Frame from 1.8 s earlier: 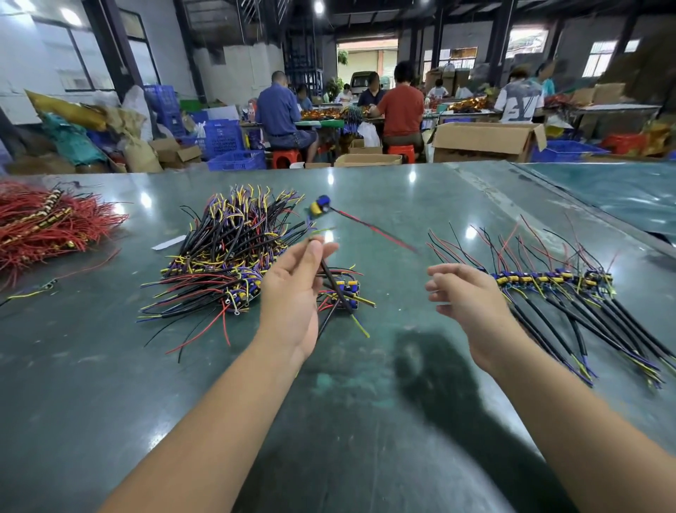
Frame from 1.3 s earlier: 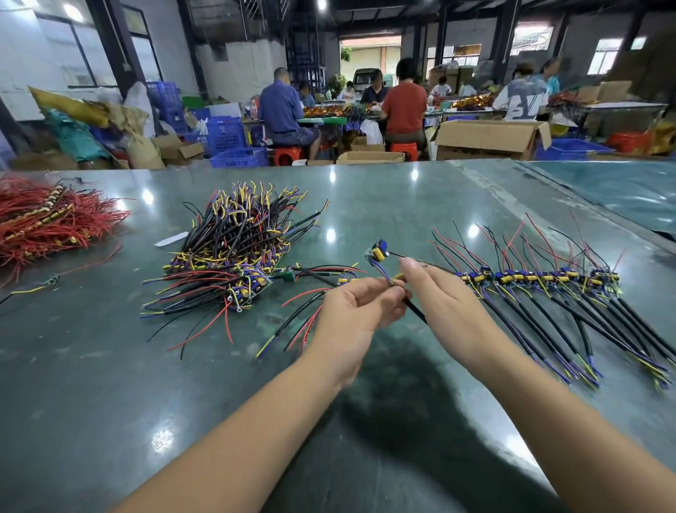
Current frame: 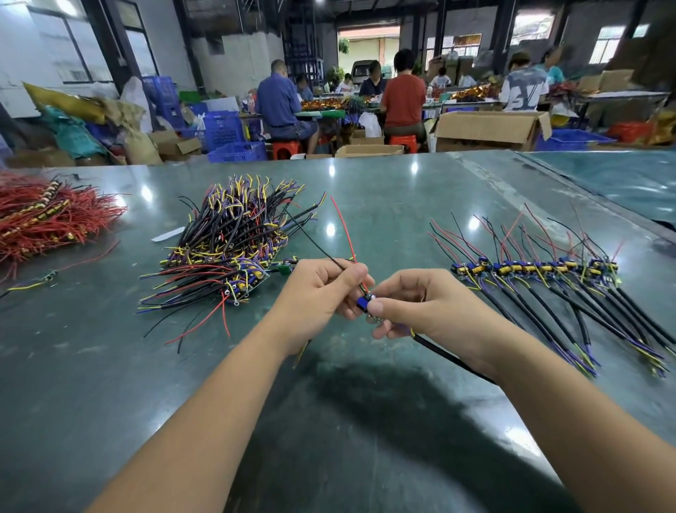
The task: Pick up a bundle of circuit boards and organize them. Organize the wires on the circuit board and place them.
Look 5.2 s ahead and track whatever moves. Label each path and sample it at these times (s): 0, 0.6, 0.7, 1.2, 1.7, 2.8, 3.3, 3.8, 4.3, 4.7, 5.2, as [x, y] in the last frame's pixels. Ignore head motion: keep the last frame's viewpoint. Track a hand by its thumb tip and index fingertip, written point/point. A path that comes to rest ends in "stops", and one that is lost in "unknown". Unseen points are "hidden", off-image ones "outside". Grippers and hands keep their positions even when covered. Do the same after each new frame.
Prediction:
small blue and yellow circuit board with wires: [365, 304] [361, 320] [366, 341] [375, 287] [349, 271] [343, 256] [355, 265] [358, 263] [357, 275] [347, 290] [354, 272]
left hand: [363, 266]/[372, 286] [294, 240]/[312, 241] [277, 236]/[298, 235] [296, 218]/[322, 233] [336, 244]/[342, 255] [357, 253]/[355, 247] [352, 255]/[348, 252] [370, 265]/[366, 259] [382, 291]/[369, 270] [366, 306]/[352, 288] [368, 289]/[375, 255]
right hand: [369, 309]/[370, 306] [365, 327]/[365, 323] [367, 346]/[369, 341] [379, 292]/[378, 289] [378, 300]/[378, 281] [376, 287]/[383, 298] [379, 278]/[378, 289] [388, 264]/[395, 290] [390, 263]/[389, 287] [380, 286]/[380, 296] [381, 279]/[384, 288]

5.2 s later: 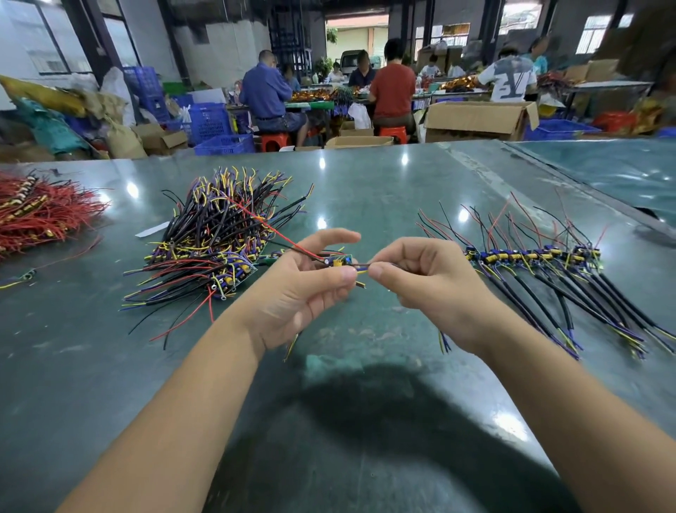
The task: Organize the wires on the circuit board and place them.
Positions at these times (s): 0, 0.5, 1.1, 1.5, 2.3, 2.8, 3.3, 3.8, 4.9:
small blue and yellow circuit board with wires: [340, 261] [341, 261] [343, 264] [316, 266] [271, 250] [269, 249] [275, 251] [310, 256] [298, 248]
left hand: [355, 278]/[361, 244] [365, 278]/[373, 253] [361, 275]/[361, 255] [321, 272]/[319, 261] [289, 255]/[286, 244] [288, 253]/[283, 240] [296, 256]/[291, 243] [330, 263]/[329, 250] [314, 249]/[310, 237]
right hand: [368, 268]/[371, 276] [374, 264]/[375, 274] [371, 268]/[373, 279] [375, 283]/[391, 305] [402, 293]/[389, 304] [399, 293]/[389, 293] [405, 284]/[400, 285] [385, 275]/[371, 277] [374, 268]/[403, 293]

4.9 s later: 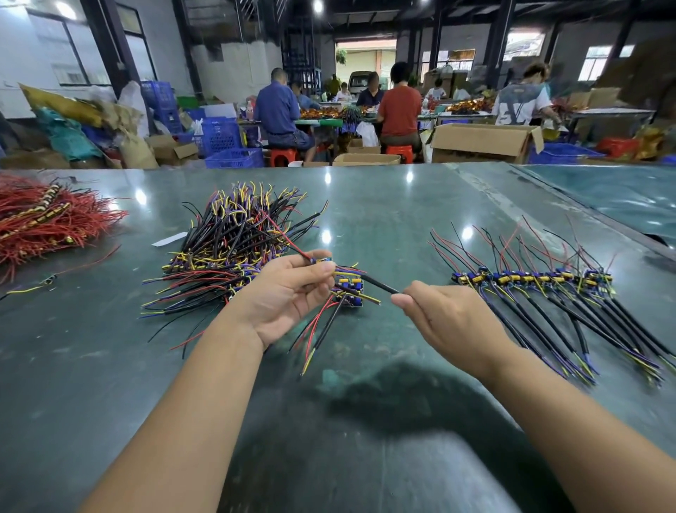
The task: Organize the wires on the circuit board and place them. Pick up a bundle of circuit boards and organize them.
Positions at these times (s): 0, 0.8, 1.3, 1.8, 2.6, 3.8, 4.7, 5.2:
small blue and yellow circuit board with wires: [322, 264] [510, 222] [477, 274] [464, 277] stops
small blue and yellow circuit board with wires: [317, 273] [317, 273] [317, 273] [317, 273] [361, 264] [356, 271] [390, 285] [389, 292]
small bundle of wired circuit boards: [349, 289] [349, 289] [349, 289] [371, 301] [357, 295] stops
left hand: [334, 266]/[331, 253] [342, 258]/[340, 247] [320, 285]/[324, 278] [344, 305]/[354, 297] [327, 298]/[329, 289] [345, 265]/[332, 243] [360, 271]/[371, 270] [374, 272]/[359, 293]
right hand: [396, 286]/[420, 312] [532, 245]/[518, 232] [464, 275]/[454, 263] [396, 304]/[393, 289] [435, 266]/[429, 269] [410, 259]/[384, 301] [383, 283]/[374, 281] [380, 287]/[368, 288]

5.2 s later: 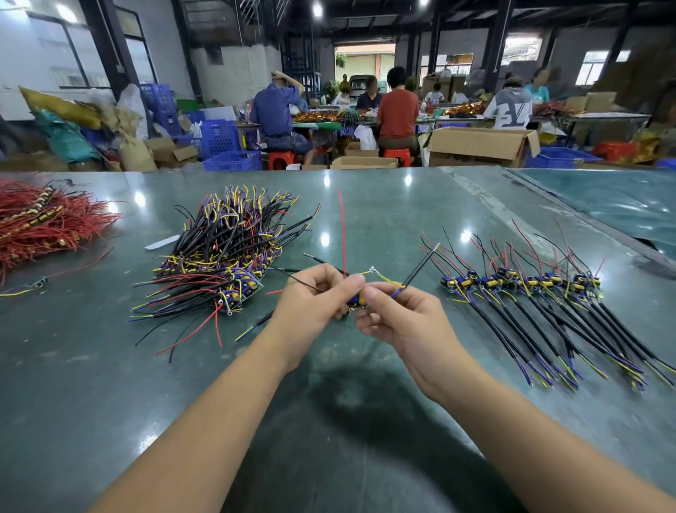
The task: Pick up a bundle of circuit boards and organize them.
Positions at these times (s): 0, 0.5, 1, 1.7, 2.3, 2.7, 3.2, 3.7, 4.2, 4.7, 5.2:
small blue and yellow circuit board with wires: [357, 299] [343, 296] [344, 300] [351, 292] [349, 289] [330, 304] [351, 284] [350, 285] [350, 284] [348, 286] [348, 292]
left hand: [359, 276]/[344, 297] [280, 239]/[313, 270] [219, 238]/[256, 240] [331, 252]/[355, 259] [328, 250]/[349, 258] [250, 233]/[272, 233] [340, 270]/[350, 270] [354, 291]/[352, 275] [350, 284]/[352, 272] [346, 288]/[351, 277] [355, 290]/[358, 281]
right hand: [365, 291]/[354, 293] [356, 294]/[346, 288] [357, 297]/[346, 294] [366, 292]/[356, 288] [360, 289]/[352, 286] [341, 304]/[334, 300] [387, 278]/[370, 269] [384, 285]/[379, 284] [368, 310]/[377, 304] [375, 299]/[380, 289] [376, 297]/[380, 289]

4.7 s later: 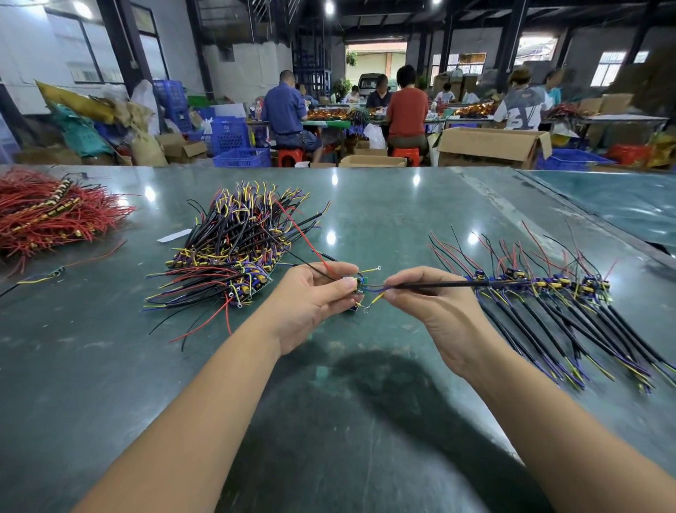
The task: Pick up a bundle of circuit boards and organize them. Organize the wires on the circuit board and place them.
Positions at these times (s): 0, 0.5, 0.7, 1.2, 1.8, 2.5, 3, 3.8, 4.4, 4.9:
small blue and yellow circuit board with wires: [356, 282] [356, 288] [352, 291] [351, 295] [350, 281] [356, 282] [360, 288] [345, 268] [330, 263] [341, 277]
left hand: [354, 284]/[359, 273] [362, 286]/[366, 278] [369, 298]/[363, 285] [369, 308]/[373, 289] [370, 285]/[373, 290] [367, 279]/[372, 274] [376, 296]/[375, 279] [356, 277]/[359, 258] [340, 268]/[340, 250] [358, 286]/[357, 263]
right hand: [382, 296]/[387, 286] [383, 294]/[387, 286] [379, 298]/[383, 294] [379, 303]/[383, 296] [378, 296]/[388, 286] [384, 284]/[395, 277] [388, 289]/[395, 286] [424, 257]/[419, 253] [482, 251]/[450, 256] [421, 266]/[425, 245]

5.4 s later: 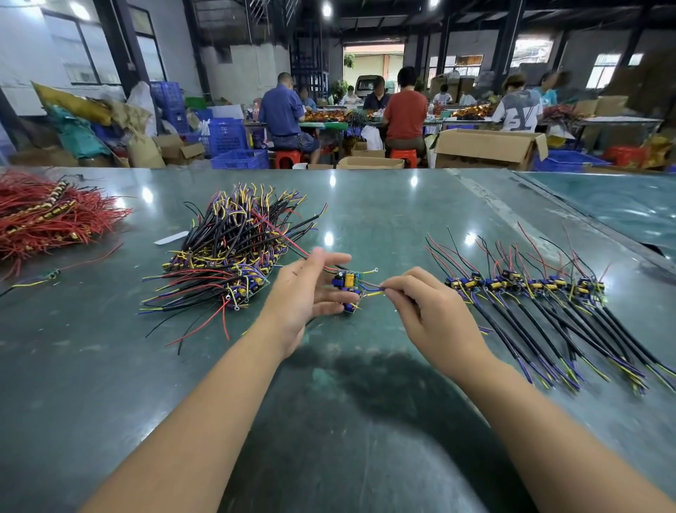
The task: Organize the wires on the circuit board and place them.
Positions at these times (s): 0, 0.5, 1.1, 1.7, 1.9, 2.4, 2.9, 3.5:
small blue and yellow circuit board with wires: [345, 281] [356, 272] [504, 277] [504, 276] [504, 276] hidden hidden hidden
small bundle of wired circuit boards: [348, 300] [348, 300] [348, 300] [370, 280] [401, 299] [419, 266] [403, 273] [386, 290]
left hand: [318, 246]/[350, 260] [274, 229]/[301, 232] [306, 267]/[319, 256] [339, 292]/[348, 272] [361, 306]/[376, 285] [354, 273]/[312, 270] [378, 294]/[392, 269] [369, 290]/[378, 286]
right hand: [388, 287]/[382, 289] [399, 285]/[392, 288] [511, 283]/[514, 281] [400, 285]/[394, 296] [410, 273]/[409, 282] [433, 247]/[443, 253] [418, 254]/[434, 262] [388, 284]/[396, 279]

